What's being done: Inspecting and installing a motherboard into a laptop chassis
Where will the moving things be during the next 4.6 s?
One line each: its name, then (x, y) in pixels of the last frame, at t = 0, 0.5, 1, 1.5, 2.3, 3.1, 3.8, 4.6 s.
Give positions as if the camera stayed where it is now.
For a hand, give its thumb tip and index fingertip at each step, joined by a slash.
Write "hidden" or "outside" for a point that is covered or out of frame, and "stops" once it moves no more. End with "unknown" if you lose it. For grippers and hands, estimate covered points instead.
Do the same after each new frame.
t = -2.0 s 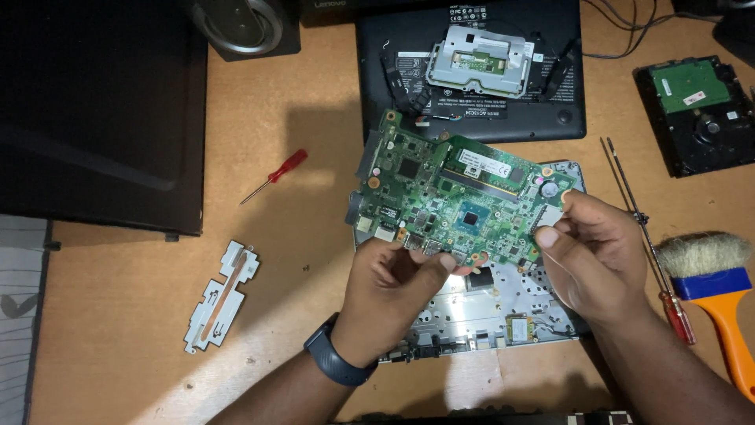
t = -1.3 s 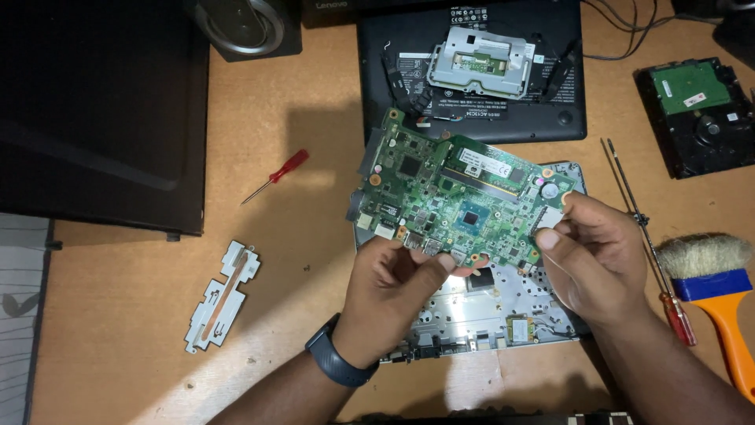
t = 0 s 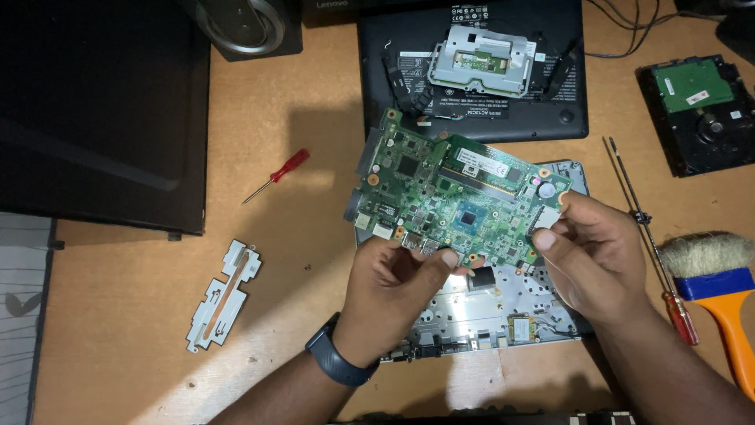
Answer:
green laptop motherboard: (458, 197) (458, 197) (458, 196) (458, 197) (457, 197) (454, 196) (480, 187) (483, 196)
left hand: (456, 257)/(438, 285) (455, 255)/(413, 284) (455, 253)/(410, 291) (454, 254)/(418, 282) (455, 258)/(425, 281) (453, 250)/(408, 297) (383, 225)/(393, 204) (377, 211)/(398, 193)
right hand: (539, 236)/(562, 250) (538, 237)/(564, 250) (539, 237)/(569, 250) (539, 238)/(576, 250) (538, 235)/(578, 254) (538, 232)/(568, 253) (563, 211)/(539, 189) (580, 187)/(568, 218)

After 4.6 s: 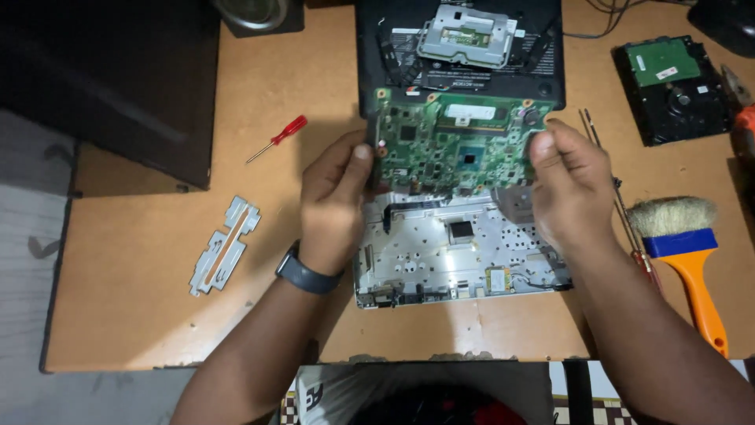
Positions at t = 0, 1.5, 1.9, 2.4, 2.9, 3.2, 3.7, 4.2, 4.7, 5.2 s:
green laptop motherboard: (458, 142) (471, 128) (458, 135) (456, 145) (458, 146) (457, 142) (454, 147) (452, 158) (457, 160) (463, 159)
left hand: (362, 150)/(381, 136) (366, 156)/(377, 126) (358, 160)/(357, 132) (375, 171)/(356, 136) (382, 171)/(361, 133) (386, 169)/(372, 136) (372, 161)/(370, 142) (355, 157)/(375, 168) (359, 168)/(375, 160) (364, 164)/(371, 143)
right hand: (545, 136)/(536, 166) (570, 119)/(552, 136) (558, 143)/(537, 170) (557, 139)/(540, 164) (547, 145)/(541, 174) (548, 135)/(531, 143) (538, 139)/(522, 139) (521, 162)/(525, 168) (519, 157)/(521, 152) (520, 157)/(525, 145)

